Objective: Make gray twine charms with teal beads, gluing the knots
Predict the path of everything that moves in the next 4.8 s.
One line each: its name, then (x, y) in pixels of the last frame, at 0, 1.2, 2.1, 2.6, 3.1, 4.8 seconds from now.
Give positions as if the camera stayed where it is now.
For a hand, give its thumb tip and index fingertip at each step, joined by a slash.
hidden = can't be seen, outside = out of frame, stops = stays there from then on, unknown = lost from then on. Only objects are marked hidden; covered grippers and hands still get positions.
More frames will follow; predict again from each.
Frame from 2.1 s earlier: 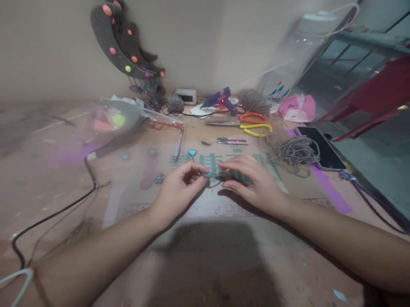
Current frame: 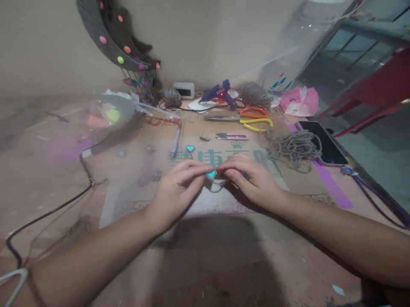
teal heart charm with twine: (211, 175) (207, 177) (191, 148) (190, 148) (190, 148) (198, 159)
gray twine flower with teal petals: (156, 176) (156, 176) (190, 163) (196, 164) (203, 178) (203, 178)
left hand: (201, 175)/(214, 173) (203, 175)/(209, 177) (189, 158)/(188, 160) (194, 176)/(195, 166) (165, 169)/(170, 168) (191, 165)/(198, 168)
right hand: (224, 171)/(217, 175) (220, 179)/(214, 179) (222, 178)/(219, 173) (217, 182)/(213, 174) (217, 186)/(211, 177) (217, 180)/(212, 172)

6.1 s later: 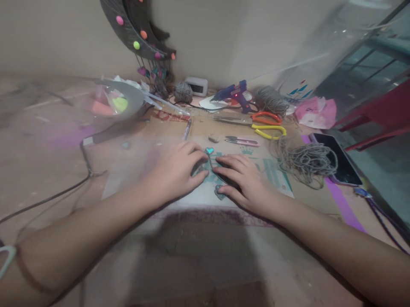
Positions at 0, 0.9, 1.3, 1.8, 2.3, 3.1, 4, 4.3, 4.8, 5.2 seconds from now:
teal heart charm with twine: hidden (213, 168) (216, 167) (216, 156) (219, 156) hidden hidden hidden (225, 175) (231, 173)
gray twine flower with teal center bead: (220, 192) (220, 192) (220, 192) (220, 192) (220, 192) (220, 192) (222, 194) (220, 179) (215, 147) (221, 158)
pink thread snips: (242, 142) (242, 142) (238, 139) (236, 146) (229, 152) (241, 137) (247, 137) stops
left hand: (207, 172)/(207, 162) (211, 163)/(209, 165) (218, 156)/(213, 159) (220, 150)/(212, 155) (225, 153)/(214, 157) (218, 153)/(218, 155) (227, 204)/(224, 191) (220, 196)/(222, 192) (221, 145)/(217, 148) (232, 161)/(221, 157)
right hand: (217, 189)/(212, 171) (237, 157)/(231, 147) (241, 143)/(239, 138) (241, 148)/(231, 142) (230, 157)/(221, 147) (243, 142)/(238, 128) (264, 145)/(256, 153) (233, 159)/(225, 164) (225, 163)/(221, 168) (252, 152)/(242, 153)

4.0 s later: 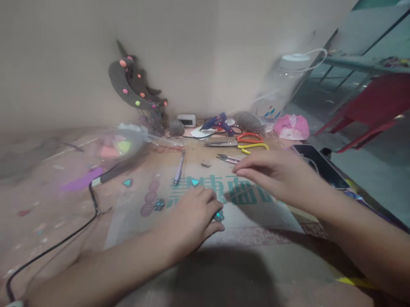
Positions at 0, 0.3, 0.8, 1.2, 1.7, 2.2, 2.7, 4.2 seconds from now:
teal heart charm with twine: hidden hidden (219, 196) (219, 194) (222, 190) (223, 194) (225, 185) (234, 194)
gray twine flower with teal center bead: (218, 216) (213, 202) (203, 174) (210, 182) (216, 189) (219, 196) (219, 194) (210, 179)
left hand: (224, 226)/(220, 213) (217, 218)/(218, 213) (205, 174)/(205, 175) (217, 185)/(211, 182) (217, 190)/(212, 190) (219, 194)/(215, 194) (218, 193)/(219, 194) (213, 180)/(207, 181)
right hand: (239, 169)/(236, 175) (221, 182)/(216, 187) (217, 185)/(215, 190) (234, 174)/(227, 176) (228, 181)/(224, 188) (223, 186)/(222, 192) (228, 180)/(219, 183) (224, 130)/(223, 123)

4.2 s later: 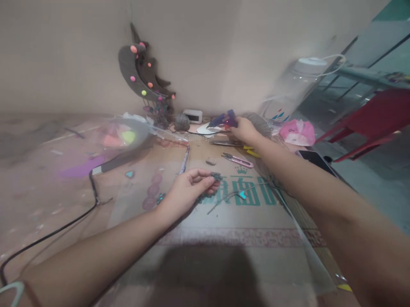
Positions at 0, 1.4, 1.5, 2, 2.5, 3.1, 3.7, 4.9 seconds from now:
gray twine flower with teal center bead: (216, 177) (216, 181) (216, 181) (216, 181) (216, 181) (217, 182) (216, 180) (222, 185)
blue hot glue gun: (224, 120) (257, 171) (257, 172) (257, 172) (258, 172) (258, 173) (259, 171) (228, 121)
left hand: (221, 178)/(213, 178) (216, 184)/(212, 183) (217, 183)/(212, 183) (217, 184)/(212, 184) (217, 184)/(212, 184) (217, 185)/(213, 184) (216, 182)/(211, 184) (219, 186)/(216, 187)
right hand: (231, 129)/(230, 122) (249, 182)/(249, 178) (249, 181)/(248, 177) (249, 181)/(248, 175) (250, 181)/(250, 174) (249, 182)/(251, 174) (251, 180)/(254, 175) (226, 127)/(227, 124)

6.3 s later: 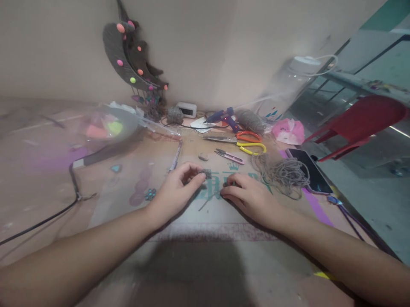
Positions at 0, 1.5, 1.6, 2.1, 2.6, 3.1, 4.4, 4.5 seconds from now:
teal heart charm with twine: (225, 187) hidden hidden (221, 182) (224, 185) (227, 186) (226, 175) (226, 175)
gray twine flower with teal center bead: (208, 175) (218, 199) (219, 202) (222, 200) (216, 189) stops
left hand: (205, 175)/(203, 176) (218, 198)/(218, 200) (218, 200)/(218, 201) (219, 196)/(220, 201) (213, 189)/(212, 190) (213, 190)/(214, 189) stops
right hand: (224, 195)/(221, 196) (227, 183)/(219, 183) (225, 184)/(218, 183) (219, 190)/(212, 171) (228, 177)/(222, 182) (233, 177)/(227, 181) (228, 189)/(219, 193) (227, 189)/(219, 192)

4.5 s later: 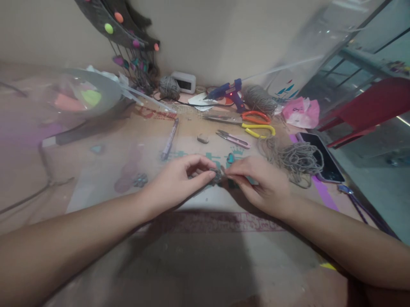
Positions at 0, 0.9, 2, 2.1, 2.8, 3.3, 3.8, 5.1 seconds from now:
teal heart charm with twine: (231, 159) (226, 163) (223, 165) (225, 163) (226, 162) (226, 162) (229, 173) (230, 175)
left hand: (216, 175)/(216, 173) (216, 176)/(218, 176) (216, 178)/(217, 182) (216, 179)/(217, 184) (217, 180)/(216, 181) (218, 181)/(215, 179) (218, 181)/(214, 180) (216, 180)/(211, 178)
right hand: (231, 175)/(221, 179) (231, 178)/(224, 180) (228, 182)/(221, 186) (227, 183)/(222, 185) (231, 179)/(223, 182) (230, 182)/(219, 184) (230, 183)/(228, 184) (232, 181)/(235, 178)

